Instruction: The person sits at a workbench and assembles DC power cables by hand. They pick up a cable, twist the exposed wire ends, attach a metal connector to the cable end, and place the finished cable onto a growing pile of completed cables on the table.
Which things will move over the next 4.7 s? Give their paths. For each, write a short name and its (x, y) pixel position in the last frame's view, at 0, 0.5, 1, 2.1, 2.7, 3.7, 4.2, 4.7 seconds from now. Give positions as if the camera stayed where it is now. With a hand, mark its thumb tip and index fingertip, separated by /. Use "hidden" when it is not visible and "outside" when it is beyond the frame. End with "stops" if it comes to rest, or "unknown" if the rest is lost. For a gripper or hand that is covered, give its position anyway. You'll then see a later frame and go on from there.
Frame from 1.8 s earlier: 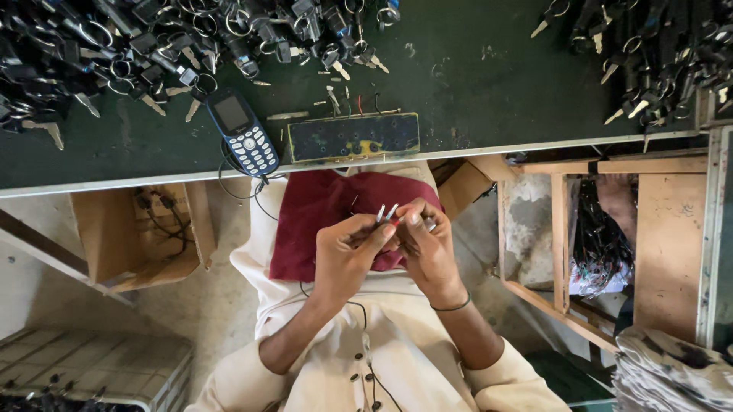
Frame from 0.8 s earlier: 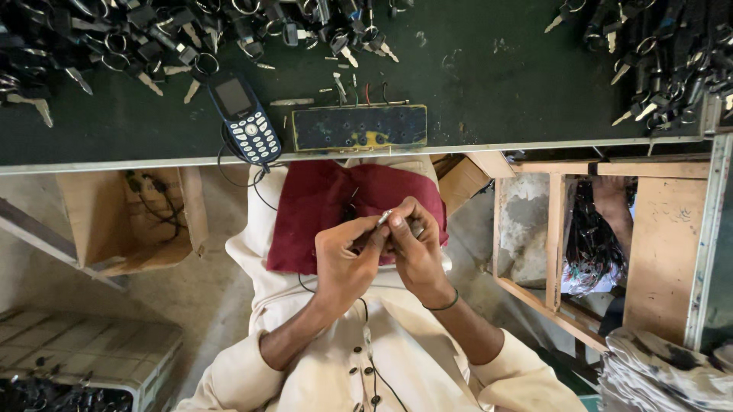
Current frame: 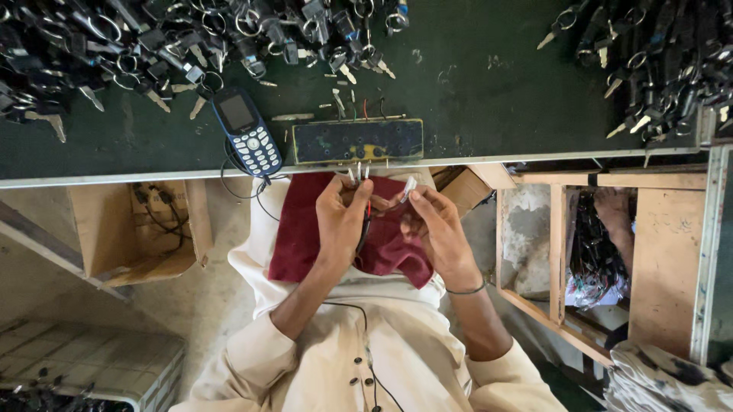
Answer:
left hand: (369, 183)/(367, 190) (371, 175)/(367, 183) (370, 174)/(368, 183) (370, 203)/(373, 206) (372, 218)/(376, 221) (371, 221)/(375, 224) (365, 184)/(371, 194) (363, 181)/(370, 195)
right hand: (415, 196)/(404, 201) (420, 191)/(410, 198) (393, 186)/(390, 193) (387, 184)/(377, 179) (380, 202)/(378, 207) (399, 202)/(386, 198) (415, 188)/(396, 193) (414, 189)/(399, 198)

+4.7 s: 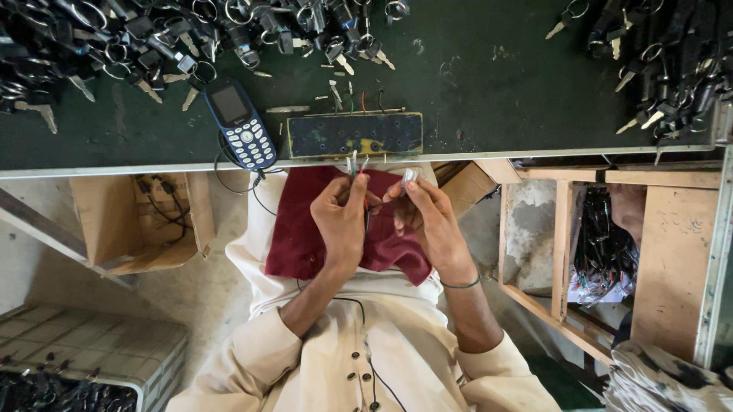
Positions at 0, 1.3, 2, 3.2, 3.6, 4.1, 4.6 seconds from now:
black ignition switch cable with white connectors: (368, 213) (361, 196) (364, 226) (356, 225) (354, 224) (347, 222) (347, 218)
left hand: (361, 176)/(367, 190) (350, 169)/(350, 178) (354, 182)/(351, 195) (342, 177)/(341, 191) (340, 174)/(339, 190) (340, 167)/(341, 184) (344, 162)/(354, 176)
right hand: (413, 185)/(397, 194) (371, 173)/(368, 182) (369, 167)/(365, 173) (369, 169)/(365, 172) (370, 168)/(367, 170) (396, 177)/(393, 179) (358, 212)/(336, 196)

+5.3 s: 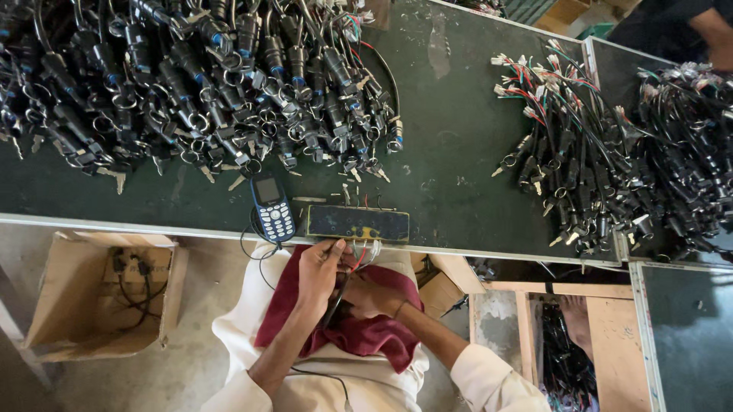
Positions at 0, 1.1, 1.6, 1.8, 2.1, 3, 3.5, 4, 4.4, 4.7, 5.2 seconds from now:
black ignition switch cable with white connectors: (337, 302) (343, 306) (330, 295) (330, 295) (330, 295) (343, 299) (338, 300) (432, 385) outside hidden hidden
black-headed key: hidden hidden hidden hidden hidden (451, 275) (427, 275) (492, 277) (483, 276) hidden hidden
left hand: (342, 240)/(351, 248) (322, 256)/(327, 248) (385, 325)/(381, 312) (391, 325)/(387, 311) (397, 332)/(386, 322) (414, 310)/(419, 284) (398, 313)/(400, 291) (444, 382)/(471, 369) outside (41, 71)/outside (344, 308)/(364, 298)
right hand: (340, 311)/(317, 294) (389, 314)/(388, 303) (406, 324)/(403, 314) (405, 320)/(405, 314) (409, 328)/(404, 313) (439, 275)/(429, 263) (414, 281)/(407, 267) (551, 300)/(540, 268) (525, 276)/(519, 257) (522, 269)/(512, 253) (546, 133)/(567, 126)

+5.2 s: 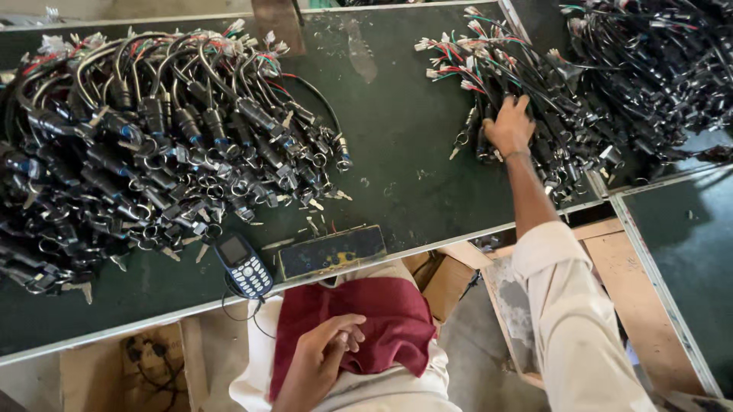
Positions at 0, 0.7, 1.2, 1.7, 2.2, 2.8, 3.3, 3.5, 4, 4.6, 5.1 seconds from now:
black ignition switch cable with white connectors: (504, 97) (496, 111) (377, 267) (365, 302) (369, 310) (344, 299) (360, 308) (337, 296) (353, 295) (348, 311) (345, 316)
left hand: (343, 338)/(359, 322) (362, 318)/(369, 297) (370, 266)/(382, 278) (366, 300)/(376, 315) (368, 310)/(377, 318) (352, 294)/(360, 297) (370, 314)/(370, 323) (339, 292)/(345, 281) (345, 298)/(346, 276) (349, 296)/(350, 290) (345, 305)/(346, 303)
right hand: (486, 102)/(503, 89) (503, 165)/(493, 158) (397, 274)/(388, 252) (380, 274)/(380, 270) (391, 286)/(385, 276) (391, 290)/(390, 283) (378, 282)/(372, 283) (380, 284)/(370, 277) (348, 290)/(354, 267) (358, 282)/(353, 279) (349, 293)/(344, 294)

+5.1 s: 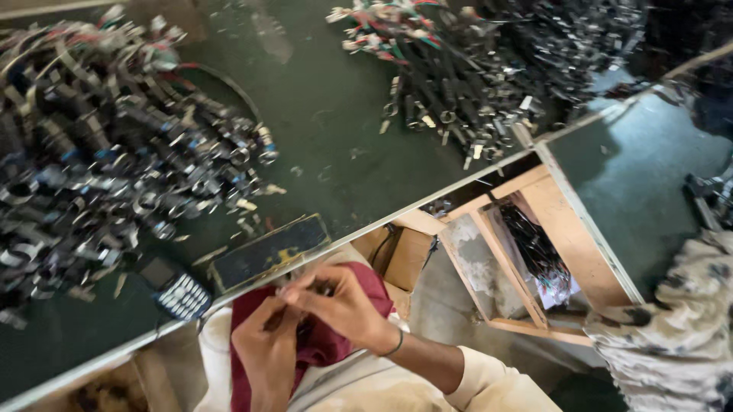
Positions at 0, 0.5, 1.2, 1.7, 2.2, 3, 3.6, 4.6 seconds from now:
black ignition switch cable with white connectors: (298, 315) (301, 314) (308, 290) (317, 308) (322, 310) (303, 289) (304, 291) (302, 304)
left hand: (296, 303)/(298, 300) (299, 299)/(298, 299) (308, 291)/(312, 293) (317, 292)/(323, 304) (312, 293)/(317, 300) (296, 278)/(294, 281) (294, 273)/(291, 275) (287, 285)/(290, 285)
right hand: (295, 292)/(291, 293) (305, 289)/(305, 295) (329, 281)/(313, 266) (320, 271)/(314, 272) (317, 284)/(315, 285) (317, 273)/(325, 286) (311, 271)/(318, 288) (297, 273)/(295, 277)

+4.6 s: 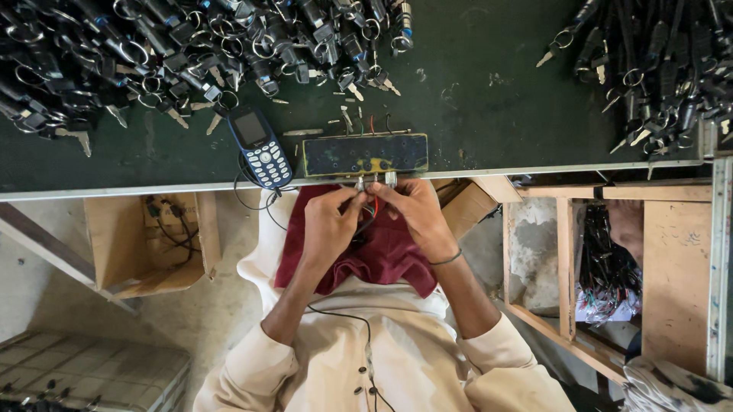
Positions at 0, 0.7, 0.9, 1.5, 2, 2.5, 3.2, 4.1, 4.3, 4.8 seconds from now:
black ignition switch cable with white connectors: (369, 220) (365, 221) (361, 224) (358, 221) (370, 247) (341, 232) (341, 233) (330, 232) (336, 234) (477, 368)
black-headed key: hidden hidden hidden hidden hidden hidden (448, 212) (448, 210) (448, 209) (475, 201)
left hand: (363, 195)/(364, 196) (355, 195)/(353, 204) (353, 193)/(350, 202) (353, 186)/(355, 199) (339, 184)/(337, 186) (400, 258)/(394, 247) (415, 250)/(411, 227) (402, 242)/(402, 215) (409, 251)/(410, 226) (460, 397)/(499, 345)
right hand: (376, 187)/(371, 190) (376, 186)/(374, 194) (375, 186)/(372, 192) (363, 239)/(358, 232) (408, 252)/(411, 238) (417, 253)/(421, 241) (455, 213)/(428, 197) (417, 212)/(409, 188) (439, 245)/(436, 203) (546, 275)/(517, 253)

